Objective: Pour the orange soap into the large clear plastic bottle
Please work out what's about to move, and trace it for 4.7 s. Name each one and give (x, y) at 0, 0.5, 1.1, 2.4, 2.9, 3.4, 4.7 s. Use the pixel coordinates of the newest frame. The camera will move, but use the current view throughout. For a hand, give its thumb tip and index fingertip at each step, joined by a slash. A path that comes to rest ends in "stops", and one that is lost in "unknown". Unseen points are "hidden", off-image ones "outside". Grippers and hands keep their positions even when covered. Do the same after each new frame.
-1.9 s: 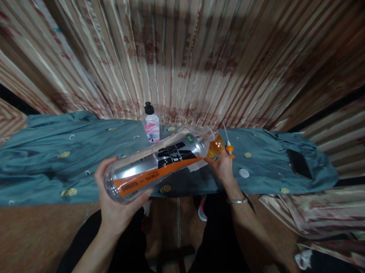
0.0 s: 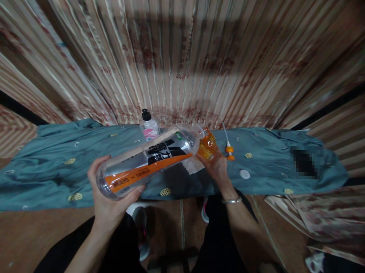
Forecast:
left hand: (143, 186)/(107, 159) (145, 184)/(111, 159) (144, 184)/(110, 156) (151, 184)/(112, 148) (149, 183)/(115, 151) (151, 185)/(115, 152) (152, 184)/(115, 149)

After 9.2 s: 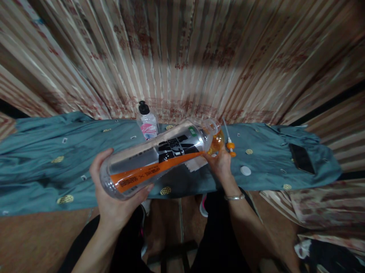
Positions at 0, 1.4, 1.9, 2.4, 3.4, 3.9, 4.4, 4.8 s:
large clear plastic bottle with orange and black label: (156, 159) (154, 161) (151, 160) stops
left hand: (154, 182)/(114, 149) (152, 183)/(112, 148) (150, 182)/(109, 150) (151, 182)/(104, 144) (148, 181)/(106, 149) (147, 181)/(105, 152) (147, 178)/(109, 149) (147, 181)/(112, 149)

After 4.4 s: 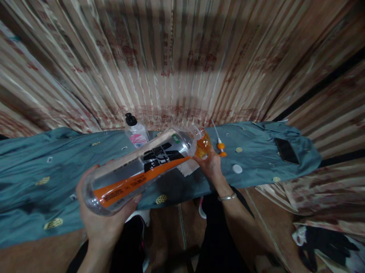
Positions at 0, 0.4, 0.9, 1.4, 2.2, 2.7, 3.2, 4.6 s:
large clear plastic bottle with orange and black label: (140, 171) (141, 171) (143, 170) (144, 170) (146, 169) stops
left hand: (139, 191)/(97, 166) (139, 193)/(100, 166) (141, 193)/(103, 166) (141, 194)/(101, 169) (142, 192)/(102, 169) (145, 192)/(104, 168) (146, 192)/(104, 169) (146, 190)/(106, 166)

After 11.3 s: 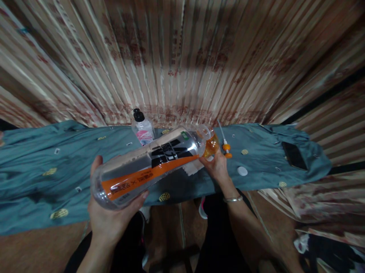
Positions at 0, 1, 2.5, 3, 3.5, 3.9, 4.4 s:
left hand: (147, 190)/(97, 156) (144, 195)/(89, 159) (151, 191)/(108, 160) (148, 190)/(109, 160) (148, 189)/(113, 159) stops

